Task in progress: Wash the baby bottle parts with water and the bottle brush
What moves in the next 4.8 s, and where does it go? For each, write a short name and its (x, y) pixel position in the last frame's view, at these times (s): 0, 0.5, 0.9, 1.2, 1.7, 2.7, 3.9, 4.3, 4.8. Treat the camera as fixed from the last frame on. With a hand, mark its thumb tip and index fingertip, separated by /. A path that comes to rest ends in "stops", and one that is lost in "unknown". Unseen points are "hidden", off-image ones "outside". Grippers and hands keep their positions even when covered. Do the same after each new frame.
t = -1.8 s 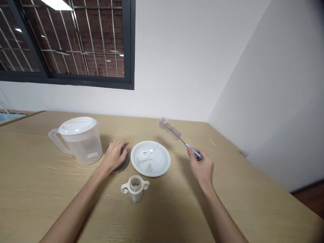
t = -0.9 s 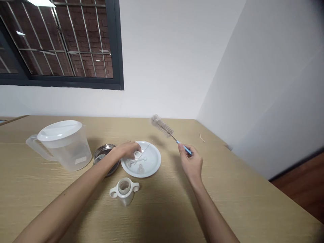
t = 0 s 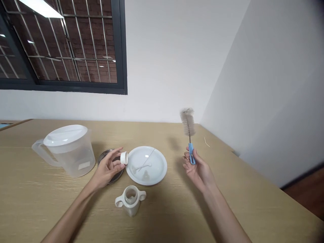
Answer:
bottle brush with blue handle: (189, 134) (182, 137) (161, 154) (157, 158) (157, 160) (154, 160) (154, 165) (153, 164) (155, 161)
left hand: (124, 164)/(123, 149) (127, 159)/(125, 147) (124, 163)/(124, 152) (122, 165)/(122, 156) (124, 166)/(125, 153) (125, 169)/(122, 152) (127, 172)/(125, 157) stops
right hand: (192, 149)/(188, 148) (180, 156)/(179, 151) (172, 160)/(168, 165) (167, 165)/(165, 169) (168, 165)/(164, 166) (166, 167)/(162, 166) (166, 169)/(162, 169) (164, 170)/(161, 170) (167, 167)/(163, 168)

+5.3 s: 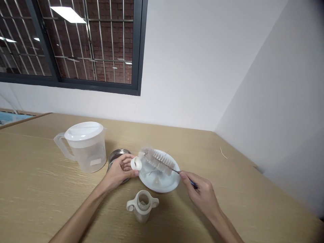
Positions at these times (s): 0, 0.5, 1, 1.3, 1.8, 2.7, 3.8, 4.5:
white bottle collar ring: (136, 164) (135, 162) (135, 162) (135, 162) (136, 162) (134, 160) (131, 158) (134, 160)
left hand: (139, 174)/(135, 160) (137, 171)/(135, 158) (137, 170)/(135, 158) (137, 169)/(135, 157) (137, 170)/(135, 156) (137, 169)/(134, 156) (134, 163)/(130, 153) (136, 167)/(136, 153)

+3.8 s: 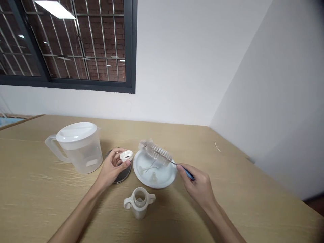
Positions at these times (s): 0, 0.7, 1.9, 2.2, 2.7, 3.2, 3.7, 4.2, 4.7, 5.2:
bottle brush with blue handle: (167, 159) (164, 162) (165, 161) (166, 159) (165, 161) (165, 160) (162, 164) (162, 164) stops
white bottle collar ring: (127, 156) (130, 157) (131, 159) stops
left hand: (129, 160)/(125, 151) (132, 165)/(131, 151) (135, 169)/(132, 156) stops

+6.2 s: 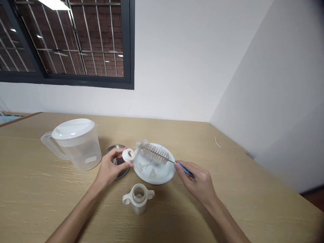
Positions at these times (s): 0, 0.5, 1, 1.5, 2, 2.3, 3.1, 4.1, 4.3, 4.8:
bottle brush with blue handle: (165, 158) (165, 158) (161, 162) (160, 161) (164, 157) (163, 157) (166, 155) (174, 148) (181, 145) (187, 142)
white bottle collar ring: (129, 155) (130, 156) (131, 158) (130, 158) (130, 157) (131, 157) (120, 156) (122, 157) (122, 158) (121, 160)
left hand: (133, 163)/(127, 152) (133, 163)/(129, 150) (134, 165)/(130, 153) (134, 163)/(130, 151) (132, 163)/(126, 147) (132, 163)/(124, 147) (121, 157)/(121, 152) (124, 153)/(124, 157) (138, 156)/(138, 160) (150, 178)/(160, 172)
right hand: (178, 167)/(175, 164) (178, 167)/(174, 164) (177, 169)/(173, 166) (175, 169)/(173, 166) (176, 168)/(174, 164) (175, 167)/(173, 164) (179, 165)/(177, 163) (187, 160)/(184, 159) (192, 156)/(189, 156) (198, 153)/(194, 154)

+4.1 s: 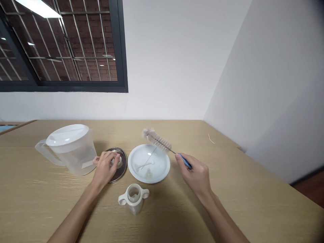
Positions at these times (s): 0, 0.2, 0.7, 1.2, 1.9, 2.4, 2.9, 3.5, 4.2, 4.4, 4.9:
bottle brush with blue handle: (167, 148) (173, 145) (178, 141) (178, 141) (176, 143) (159, 156) (153, 164) (158, 158) (156, 160) (157, 161) (154, 163)
clear silicone nipple: (149, 174) (149, 174) (150, 172) (150, 171) (132, 158) (127, 159) (125, 160) (125, 162) (123, 160) stops
left hand: (119, 156)/(120, 160) (133, 158)/(134, 161) (146, 178)/(155, 172) (145, 178)/(155, 173) (135, 160)/(136, 154) (130, 162)/(122, 153) (127, 161)/(116, 151) (127, 162)/(115, 151) stops
right hand: (178, 158)/(177, 157) (183, 154)/(181, 154) (188, 151)/(186, 152) (188, 151)/(186, 151) (186, 152)/(184, 153) (172, 165)/(170, 163) (168, 168)/(166, 165) (169, 167)/(167, 164) (169, 168)/(168, 165) (170, 168)/(168, 165) (167, 170)/(166, 167)

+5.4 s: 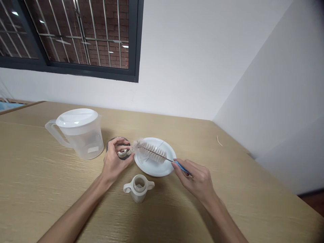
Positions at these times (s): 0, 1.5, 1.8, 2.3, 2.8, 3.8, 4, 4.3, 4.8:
bottle brush with blue handle: (161, 157) (163, 158) (168, 153) (163, 157) (162, 157) (162, 157) (165, 154) (163, 157) (163, 157)
right hand: (176, 165)/(174, 162) (177, 165)/(180, 166) (181, 161)/(183, 163) (177, 165)/(178, 165) stops

